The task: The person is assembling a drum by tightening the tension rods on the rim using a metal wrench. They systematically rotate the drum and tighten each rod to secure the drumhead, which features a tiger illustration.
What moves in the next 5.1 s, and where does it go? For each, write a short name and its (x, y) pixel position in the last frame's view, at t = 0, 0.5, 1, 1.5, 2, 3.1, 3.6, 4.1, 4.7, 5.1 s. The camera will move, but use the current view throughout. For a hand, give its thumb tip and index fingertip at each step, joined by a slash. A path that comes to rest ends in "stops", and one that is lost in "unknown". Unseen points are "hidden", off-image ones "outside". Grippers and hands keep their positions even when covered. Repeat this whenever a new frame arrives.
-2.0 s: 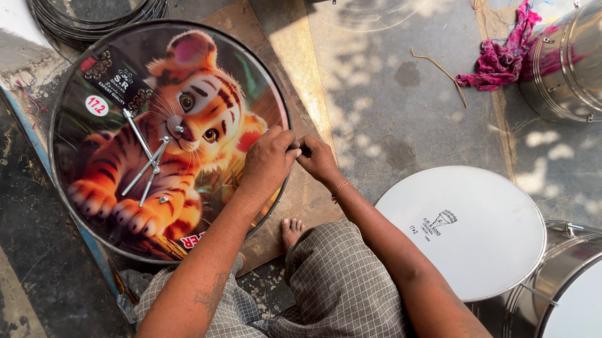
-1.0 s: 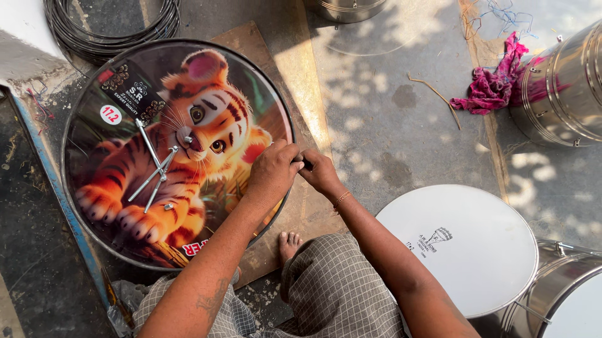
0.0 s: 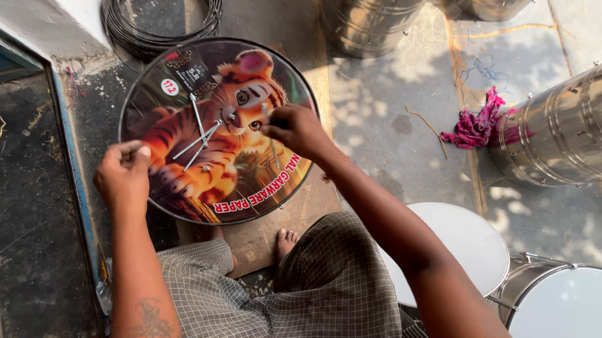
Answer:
drum with tiger cub drumhead: (219, 131) (224, 136) (226, 128) (231, 132) (225, 132) (224, 131) (226, 131) (241, 134) (234, 132) (234, 132)
steel tension rod: (281, 147) (239, 141) (239, 141) (239, 141) (239, 141) (239, 141) (239, 141) (244, 135) (332, 81) (359, 136)
left hand: (151, 149)/(141, 144) (134, 152)/(115, 147) (142, 160)/(129, 158) (152, 184)/(144, 184) (137, 169)/(133, 167) (133, 165)/(127, 162) (135, 163)/(130, 160) (146, 162)/(135, 160) (234, 137)/(228, 130) (319, 155)/(316, 147)
right hand: (267, 130)/(274, 127) (315, 130)/(321, 122) (328, 134)/(328, 127) (331, 119)/(333, 109) (328, 121)/(328, 108) (326, 128)/(329, 116) (328, 130)/(331, 116) (252, 154)/(254, 137) (321, 105)/(327, 93) (350, 137)/(352, 136)

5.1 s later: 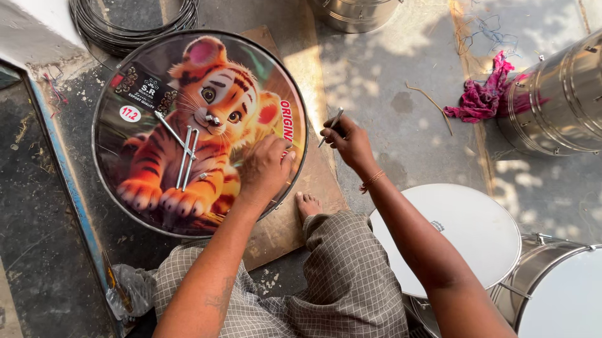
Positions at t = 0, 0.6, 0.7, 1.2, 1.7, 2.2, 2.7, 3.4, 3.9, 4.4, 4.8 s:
steel tension rod: (331, 128) (308, 145) (306, 151) (305, 148) (304, 141) (304, 141) (304, 141) (305, 145) (304, 146) stops
left hand: (290, 153)/(286, 146) (295, 157)/(287, 151) (304, 168)/(294, 155) (302, 175)/(297, 165) (98, 152)/(73, 145) (93, 170)/(84, 168) (89, 170)/(81, 169) (91, 173)/(80, 170) (91, 174)/(79, 172) (79, 172)/(53, 168) (72, 160)/(42, 152)
right hand: (323, 130)/(326, 127) (306, 151)/(309, 144) (306, 151)/(309, 145) (303, 152)/(308, 149) (311, 141)/(312, 130) (300, 123)/(303, 123) (309, 151)/(310, 138) (305, 152)/(306, 146) (306, 152)/(306, 147) (309, 143)/(310, 127) (209, 137)/(208, 124)

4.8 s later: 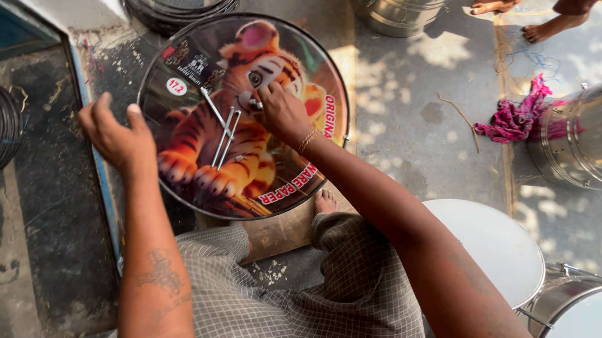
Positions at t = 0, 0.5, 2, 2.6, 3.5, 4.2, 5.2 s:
small metal nut: (259, 105) hidden (350, 161) (343, 153) hidden hidden hidden
left hand: (133, 111)/(109, 98) (183, 89)/(163, 73) (349, 146)/(349, 134) (361, 161)/(364, 136) (357, 158)/(359, 135) stops
right hand: (261, 112)/(263, 98) (291, 108)/(298, 99) (349, 165)/(352, 158) (339, 155)/(346, 144) (339, 152)/(347, 136) (342, 152)/(348, 136) (342, 148)/(346, 130)

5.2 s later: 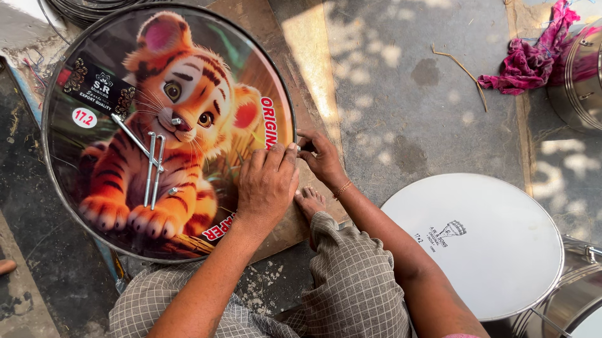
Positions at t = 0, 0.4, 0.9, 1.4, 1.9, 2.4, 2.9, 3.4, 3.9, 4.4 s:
drum with tiger cub drumhead: (169, 132) (169, 132) (169, 132) (169, 132) (169, 132) (169, 132) (169, 132) (169, 132) (179, 145) (189, 125)
steel tension rod: (296, 148) (299, 151) (302, 152) (301, 153) (299, 149) (303, 152) (265, 64) stops
steel tension rod: (157, 173) (157, 173) (157, 173) (157, 173) (157, 173) (157, 173) (157, 173) (175, 174) (167, 155) (340, 150)
left hand: (296, 173)/(291, 144) (296, 173)/(291, 145) (298, 174)/(294, 146) (298, 175)/(294, 147) (297, 173)/(292, 145) (295, 171)/(290, 145) (278, 173)/(268, 150) (54, 177)/(33, 170) (85, 166)/(66, 166) (79, 171)/(102, 167)
right hand: (297, 153)/(297, 132) (317, 131)/(322, 113) (305, 150)/(319, 113) (322, 130)/(327, 112) (301, 155)/(301, 146) (303, 154)/(303, 144) (308, 142)/(310, 124) (171, 156)/(189, 141) (183, 112)/(185, 113) (329, 140)/(329, 141)

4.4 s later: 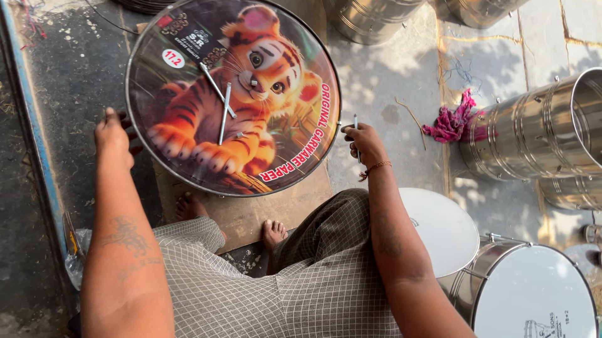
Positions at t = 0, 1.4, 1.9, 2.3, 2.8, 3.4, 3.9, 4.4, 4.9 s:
drum with tiger cub drumhead: (233, 96) (207, 94) (221, 93) stops
steel tension rod: (357, 137) (356, 93) (345, 108) (344, 117) (330, 123) (324, 126) (326, 126) (329, 126) (332, 126)
left hand: (110, 112)/(129, 115) (128, 187)/(127, 191) (139, 136)/(127, 142) (139, 139)/(132, 143) (133, 141)/(124, 141) (134, 140)/(127, 141) (138, 140)/(129, 141) (131, 139)/(113, 141) (322, 146)/(320, 122)
right hand: (347, 130)/(345, 132) (355, 87)/(342, 91) (342, 92)/(340, 94) (345, 105)/(346, 103) (332, 122)/(337, 116) (324, 132)/(329, 124) (311, 113)/(315, 106) (276, 120)/(287, 113) (324, 145)/(326, 139)

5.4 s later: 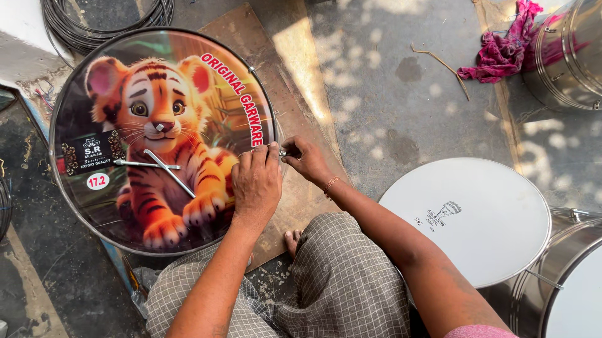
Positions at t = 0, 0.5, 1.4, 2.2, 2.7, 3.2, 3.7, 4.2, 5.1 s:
drum with tiger cub drumhead: (163, 141) (163, 141) (163, 141) (163, 141) (163, 141) (163, 141) (163, 141) (163, 141) (178, 147)
left hand: (278, 167)/(272, 144) (274, 166)/(269, 145) (271, 166)/(268, 145) (271, 165)/(267, 146) (272, 166)/(268, 145) (273, 166)/(268, 146) (271, 165)/(267, 146) (270, 166)/(267, 144) (100, 197)/(98, 200)
right hand: (283, 159)/(285, 147) (282, 161)/(283, 145) (283, 160)/(280, 141) (291, 145)/(291, 123) (287, 163)/(286, 132) (281, 160)/(287, 148) (282, 159)/(282, 151) (281, 160)/(282, 150) (275, 118)/(284, 109)

